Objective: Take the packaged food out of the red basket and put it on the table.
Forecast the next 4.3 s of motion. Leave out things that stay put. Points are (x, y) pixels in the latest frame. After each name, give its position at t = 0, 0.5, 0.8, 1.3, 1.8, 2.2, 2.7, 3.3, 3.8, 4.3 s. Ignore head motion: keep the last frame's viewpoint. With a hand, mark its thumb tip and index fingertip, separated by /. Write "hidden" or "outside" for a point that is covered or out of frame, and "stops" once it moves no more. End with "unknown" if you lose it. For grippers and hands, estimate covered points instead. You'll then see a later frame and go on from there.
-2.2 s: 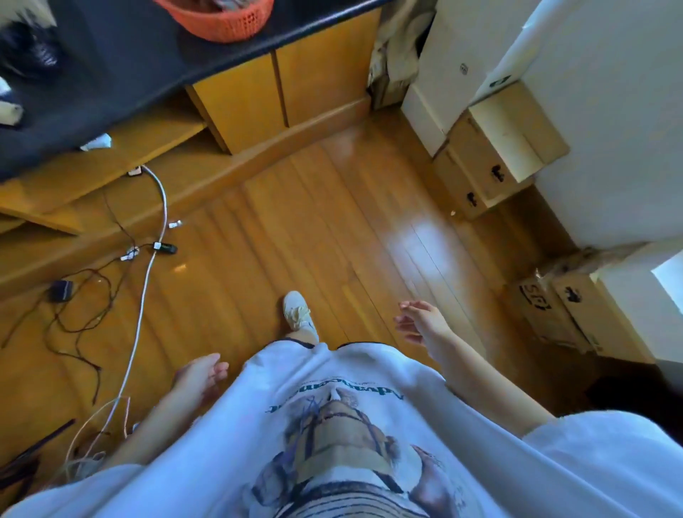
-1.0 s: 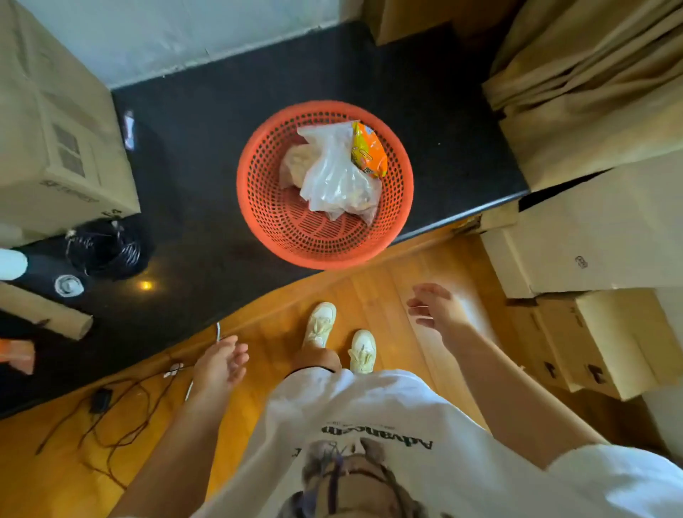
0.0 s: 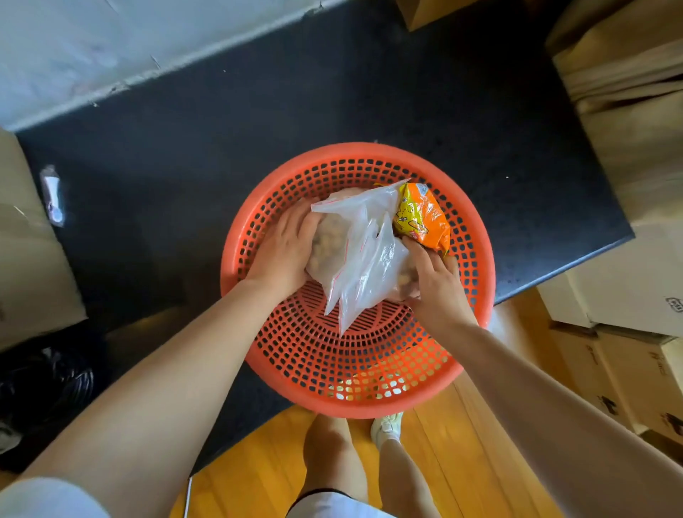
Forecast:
clear zip bag of nuts and seeds: (331, 244) (333, 248) (299, 286) outside hidden hidden hidden hidden hidden hidden
clear zip bag of nuts and seeds: (382, 272) (391, 285) (443, 315) outside hidden hidden hidden hidden hidden hidden
left hand: (310, 254)/(315, 203) (307, 248)/(311, 207) (309, 329)/(282, 270) outside outside unknown
right hand: (413, 295)/(408, 235) (401, 321)/(414, 286) (417, 347)/(430, 303) outside unknown

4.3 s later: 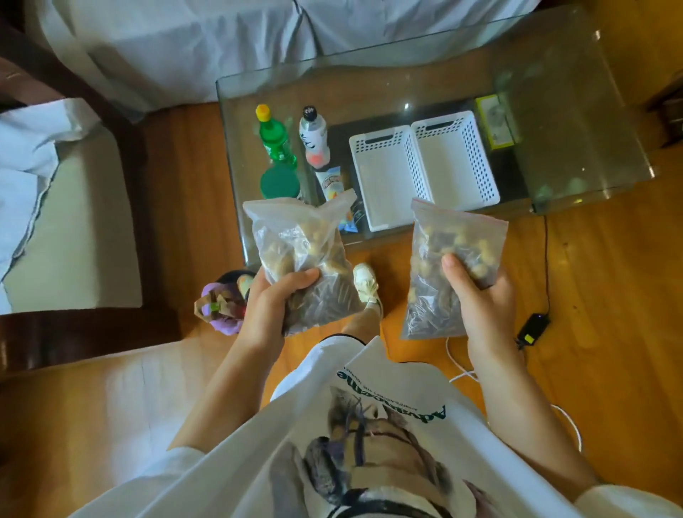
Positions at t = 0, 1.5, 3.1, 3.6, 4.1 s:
clear zip bag of nuts and seeds: (304, 262) (354, 103) (323, 116) hidden hidden
clear zip bag of nuts and seeds: (451, 269) (390, 91) (367, 107) hidden hidden
left hand: (314, 279)/(316, 255) (355, 120)/(342, 123) (324, 391)/(321, 388) outside/(320, 517) outside
right hand: (445, 255)/(457, 242) (388, 105)/(394, 107) (338, 234)/(332, 235) (279, 341)/(278, 334) outside

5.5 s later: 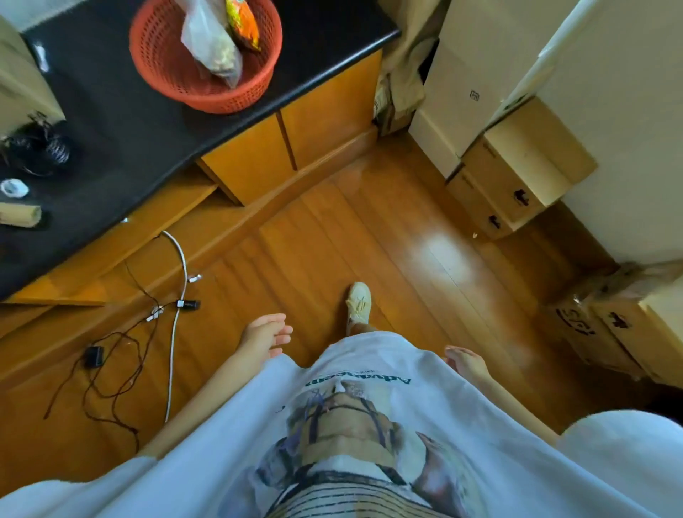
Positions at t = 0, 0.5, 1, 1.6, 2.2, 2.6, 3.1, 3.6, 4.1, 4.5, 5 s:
clear zip bag of nuts and seeds: (213, 48) (213, 48) (213, 48) (213, 48) (212, 50) (196, 9) outside (292, 0) (320, 428) outside outside
orange and yellow snack packet: (243, 24) (243, 24) (243, 24) (243, 24) (241, 17) (248, 7) outside (350, 153) outside outside outside

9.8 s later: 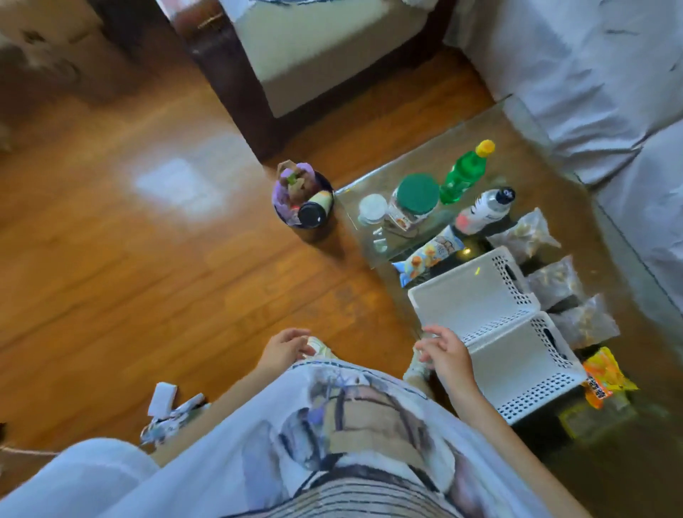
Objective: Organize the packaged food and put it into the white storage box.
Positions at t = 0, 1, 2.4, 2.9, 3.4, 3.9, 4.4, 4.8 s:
left hand: (303, 342)/(308, 339) outside/(16, 354) outside unknown
right hand: (420, 348)/(418, 332) (111, 203)/(115, 205) unknown

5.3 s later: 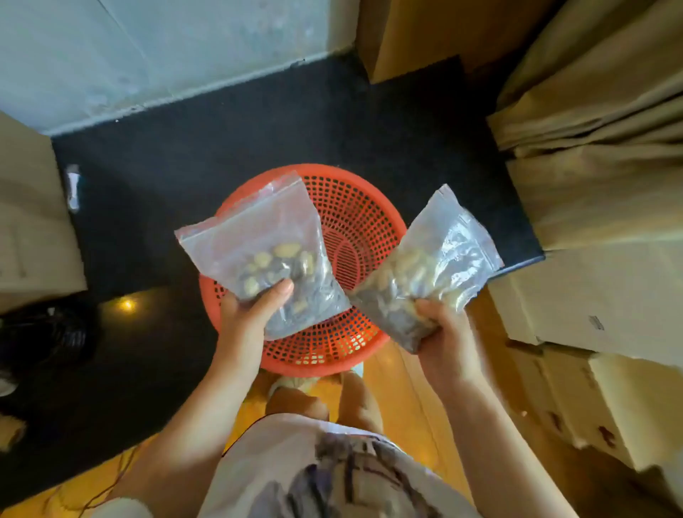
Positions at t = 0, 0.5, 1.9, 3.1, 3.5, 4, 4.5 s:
clear zip bag of nuts and seeds: (272, 260) (403, 511) outside hidden hidden hidden outside
clear zip bag of nuts and seeds: (429, 272) outside outside hidden hidden hidden outside
left hand: (289, 285)/(285, 253) outside/(423, 505) outside unknown
right hand: (414, 309)/(408, 289) outside outside unknown

